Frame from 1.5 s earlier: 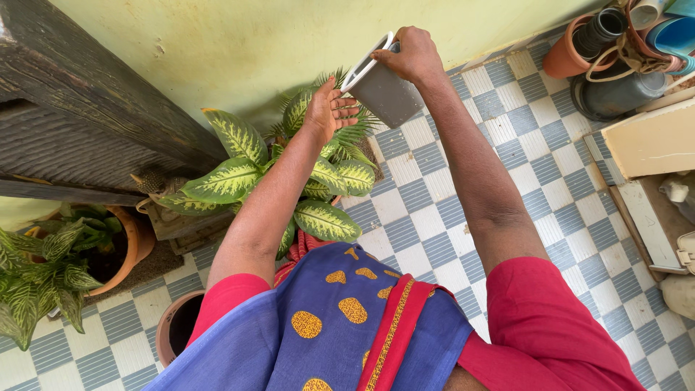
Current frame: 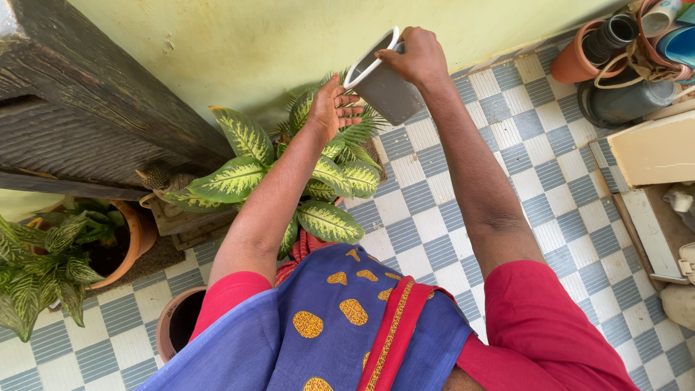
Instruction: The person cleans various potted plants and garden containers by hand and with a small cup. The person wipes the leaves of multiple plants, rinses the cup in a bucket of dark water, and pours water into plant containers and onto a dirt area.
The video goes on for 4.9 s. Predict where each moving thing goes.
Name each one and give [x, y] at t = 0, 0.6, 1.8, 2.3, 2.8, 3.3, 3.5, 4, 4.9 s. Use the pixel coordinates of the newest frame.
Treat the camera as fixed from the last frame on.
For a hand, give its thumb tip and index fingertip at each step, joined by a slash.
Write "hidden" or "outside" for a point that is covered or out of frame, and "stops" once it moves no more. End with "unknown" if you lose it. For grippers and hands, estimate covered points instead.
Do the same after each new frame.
grey plastic mug with white rim: [384, 83] [385, 83] [387, 93] [391, 103] [371, 109] [324, 134] [313, 143] [288, 150] [297, 159]
left hand: [336, 74]/[348, 88] [336, 78]/[348, 92] [337, 87]/[349, 100] [339, 93]/[350, 105] [319, 108]/[334, 119] [279, 130]/[294, 137] [269, 136]/[285, 142] [271, 145]/[275, 135] [277, 143]/[282, 139]
right hand: [378, 56]/[402, 49] [369, 55]/[396, 51] [375, 66]/[401, 60] [384, 75]/[409, 67] [360, 91]/[384, 77] [304, 128]/[322, 105] [288, 139]/[307, 114] [271, 153]/[279, 121] [279, 158]/[283, 125]

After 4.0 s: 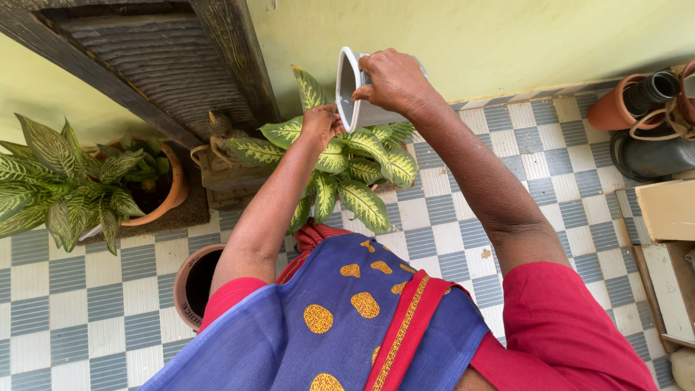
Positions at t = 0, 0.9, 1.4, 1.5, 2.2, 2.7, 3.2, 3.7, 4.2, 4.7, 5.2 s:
grey plastic mug with white rim: [369, 103] [379, 110] [380, 108] [381, 108] [383, 105] [387, 103] [383, 104] [384, 98] [383, 99] [379, 101] [390, 82]
right hand: [355, 102]/[367, 77] [364, 104]/[375, 77] [369, 103]/[379, 78] [370, 103]/[380, 77] [363, 103]/[374, 76] [372, 99]/[385, 73] [365, 101]/[380, 77] [371, 96]/[379, 70] [365, 103]/[379, 80] [366, 103]/[378, 80] [360, 108]/[373, 85]

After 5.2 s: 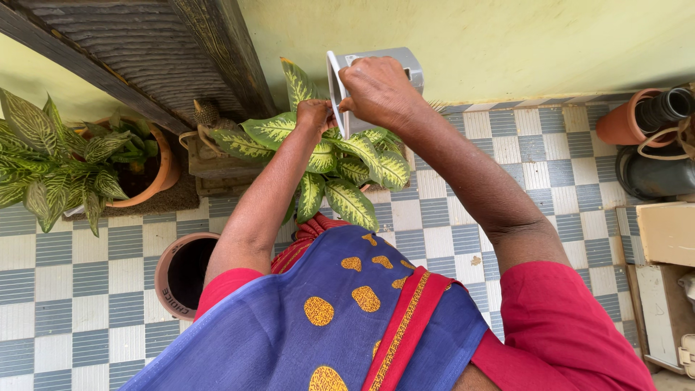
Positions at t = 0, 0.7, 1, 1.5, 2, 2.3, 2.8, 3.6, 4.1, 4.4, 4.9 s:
grey plastic mug with white rim: [376, 87] [364, 87] [361, 81] [348, 107] [311, 149] [186, 236] [72, 346] [166, 301] [162, 298] [169, 311] [169, 311]
pink bucket with handle: [193, 275] [193, 275] [193, 275] [193, 275] [193, 275] [193, 275] [193, 275] [193, 275] [206, 273] [209, 270] [214, 269]
left hand: [329, 103]/[334, 105] [325, 103]/[332, 107] [329, 106]/[333, 110] [337, 110]/[336, 105] [304, 114]/[304, 102] [221, 166]/[218, 154] [135, 277]/[128, 268] [206, 276]/[198, 277] [215, 270]/[196, 275] [202, 289]/[174, 293] [208, 295]/[192, 294]
right hand: [342, 113]/[357, 89] [341, 112]/[356, 88] [328, 128]/[340, 100] [341, 115]/[358, 92] [373, 120]/[379, 105] [277, 172]/[283, 155] [176, 249]/[173, 234] [223, 260]/[223, 250] [233, 241]/[227, 222] [233, 233]/[237, 218] [230, 227]/[233, 215]

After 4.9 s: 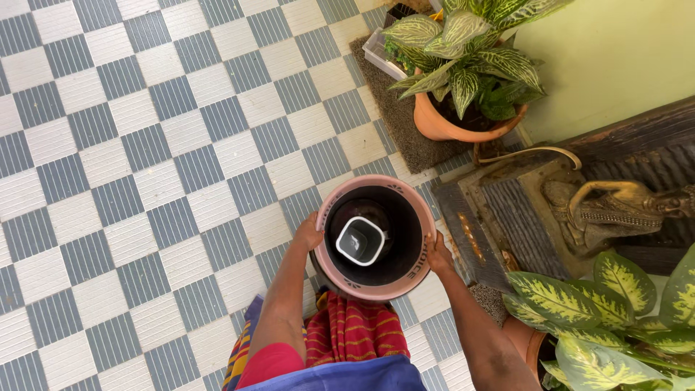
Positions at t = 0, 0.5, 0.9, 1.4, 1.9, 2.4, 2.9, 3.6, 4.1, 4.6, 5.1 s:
grey plastic mug with white rim: [361, 241] [361, 241] [361, 241] [358, 270] outside hidden hidden hidden hidden hidden hidden
pink bucket with handle: [375, 238] [375, 238] [373, 238] [376, 246] [267, 312] outside outside hidden hidden hidden hidden
left hand: [323, 230]/[315, 209] [330, 243]/[327, 232] [361, 238]/[354, 224] [356, 232]/[343, 224] [257, 274]/[224, 269] outside unknown
right hand: [427, 232]/[436, 226] [424, 259]/[424, 252] [415, 249]/[424, 238] [403, 241]/[410, 235] [329, 250]/[345, 216] outside unknown

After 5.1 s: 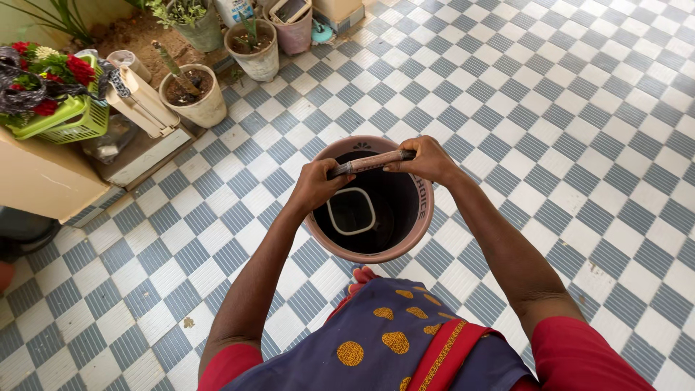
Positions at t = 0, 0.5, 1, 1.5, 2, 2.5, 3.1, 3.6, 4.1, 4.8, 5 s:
grey plastic mug with white rim: [352, 211] [344, 158] [342, 109] [332, 69] [326, 30] [323, 1] outside outside [296, 11] [296, 33] [297, 32]
pink bucket with handle: [368, 200] [361, 138] [358, 83] [346, 42] [337, 4] outside outside outside outside [298, 12] [298, 13]
left hand: [354, 179]/[342, 182] [342, 119]/[334, 123] [343, 67]/[337, 70] [332, 26]/[326, 29] outside outside outside outside [299, 3]/[299, 4] [300, 29]/[299, 28] [303, 30]/[301, 29]
right hand: [389, 172]/[398, 165] [373, 110]/[381, 103] [371, 58]/[375, 54] [358, 22]/[361, 19] outside outside outside outside outside [313, 15]/[313, 13] [315, 18]/[315, 16]

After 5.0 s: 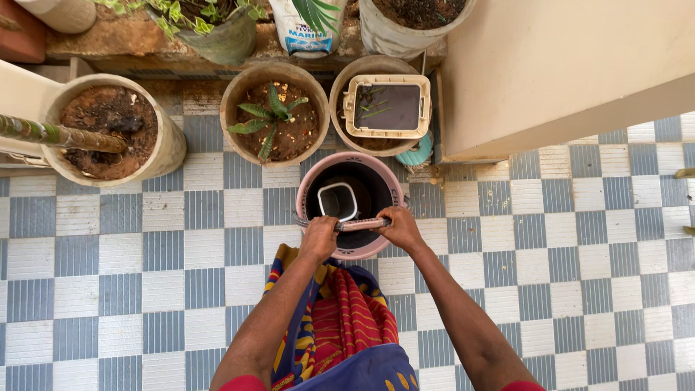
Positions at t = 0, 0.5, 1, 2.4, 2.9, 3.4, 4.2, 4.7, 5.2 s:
grey plastic mug with white rim: [338, 202] [338, 202] [333, 202] [343, 210] [343, 198] [348, 193] [379, 205] [413, 201] [435, 158]
left hand: [335, 234]/[337, 224] [336, 276]/[339, 267] [324, 237]/[329, 218] [331, 229]/[334, 212] [337, 228]/[334, 216] [341, 205]/[327, 202] [356, 225]/[348, 209] [381, 218]/[366, 198] [388, 168]/[381, 152]
right hand: [372, 230]/[378, 221] [372, 276]/[375, 256] [358, 242]/[353, 217] [350, 205]/[354, 207] [353, 199]/[356, 200] [358, 214]/[361, 209] [405, 205]/[416, 185] [450, 189]/[447, 184] [483, 165]/[474, 154]

